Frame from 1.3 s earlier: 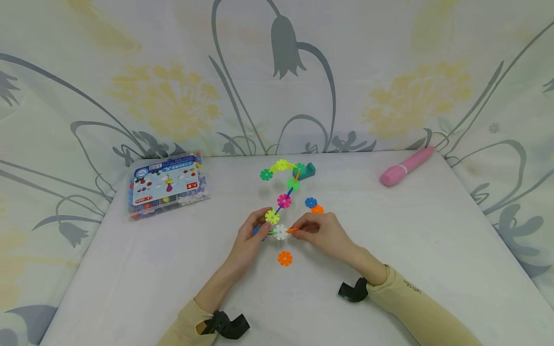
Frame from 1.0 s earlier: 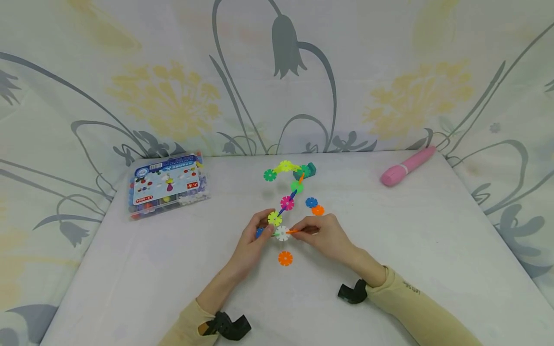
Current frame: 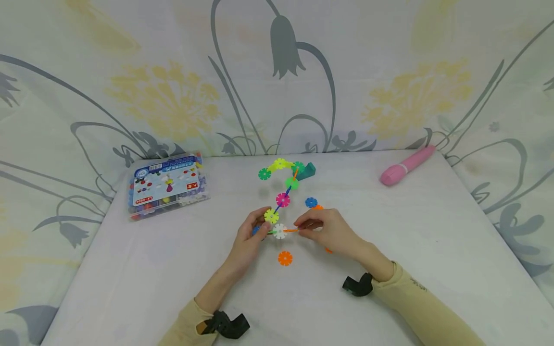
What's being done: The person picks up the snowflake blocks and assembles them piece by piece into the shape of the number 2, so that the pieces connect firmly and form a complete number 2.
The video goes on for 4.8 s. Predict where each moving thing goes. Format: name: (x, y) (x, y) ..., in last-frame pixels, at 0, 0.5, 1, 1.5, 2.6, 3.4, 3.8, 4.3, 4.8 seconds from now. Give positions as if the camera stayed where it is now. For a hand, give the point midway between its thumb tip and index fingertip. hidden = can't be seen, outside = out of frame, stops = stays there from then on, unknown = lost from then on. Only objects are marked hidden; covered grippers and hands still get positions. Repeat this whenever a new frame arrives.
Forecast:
orange snowflake block: (285, 259) (285, 259) (285, 259) (285, 257) (299, 230) stops
right hand: (299, 229) (327, 208) (294, 245) (286, 257) (303, 227) stops

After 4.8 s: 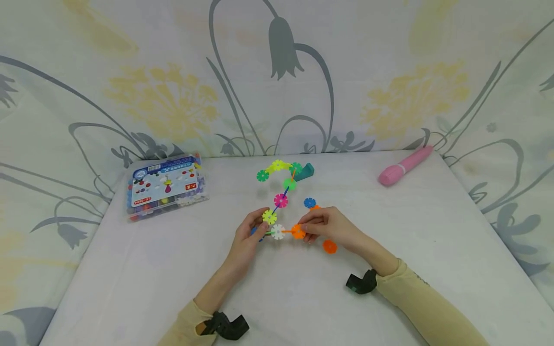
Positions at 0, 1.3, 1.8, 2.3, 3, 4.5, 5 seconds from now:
orange snowflake block: (330, 246) (330, 246) (329, 245) (311, 222) (305, 228) stops
right hand: (301, 227) (331, 245) (331, 245) (315, 227) (307, 231) (307, 234) (321, 219)

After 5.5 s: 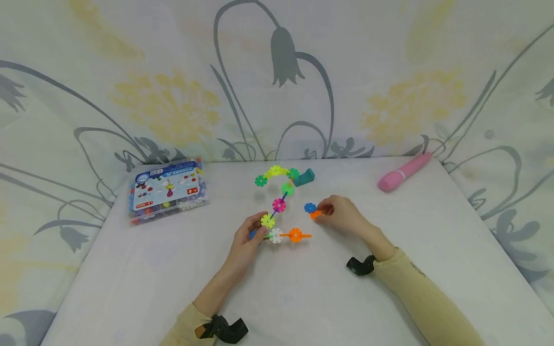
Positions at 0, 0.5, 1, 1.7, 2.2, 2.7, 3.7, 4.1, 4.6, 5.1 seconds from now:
orange snowflake block: (316, 214) (320, 210) (316, 229) (315, 233) stops
right hand: (319, 215) (320, 215) (316, 231) (315, 233) (315, 233) (315, 233) (316, 231) (315, 230) stops

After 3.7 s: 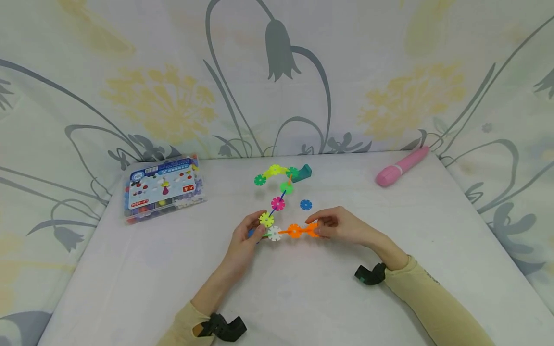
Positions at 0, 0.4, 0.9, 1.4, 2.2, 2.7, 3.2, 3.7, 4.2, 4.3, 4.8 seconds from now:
multicolored snowflake block assembly: (278, 204) (276, 203) (276, 202) (275, 202) (272, 201) (275, 209) (276, 215) stops
orange snowflake block: (294, 231) (293, 229) (294, 230) (293, 230) (289, 229) (291, 237) (290, 242) (291, 241) hidden hidden hidden
orange snowflake block: (305, 230) (303, 229) (303, 229) (302, 229) (299, 228) (300, 237) stops
orange snowflake block: (313, 230) (311, 229) (312, 230) (311, 230) (307, 229) (308, 238) stops
blue snowflake block: (306, 205) (306, 205) (306, 205) (306, 205) (307, 207) (320, 231) (321, 237) stops
left hand: (268, 218) (266, 217) (267, 217) (265, 216) (263, 215) (266, 222) (267, 226) (279, 226) (310, 241) stops
right hand: (313, 228) (313, 227) (313, 227) (314, 223) (311, 208) (325, 229) (325, 236) (324, 239) stops

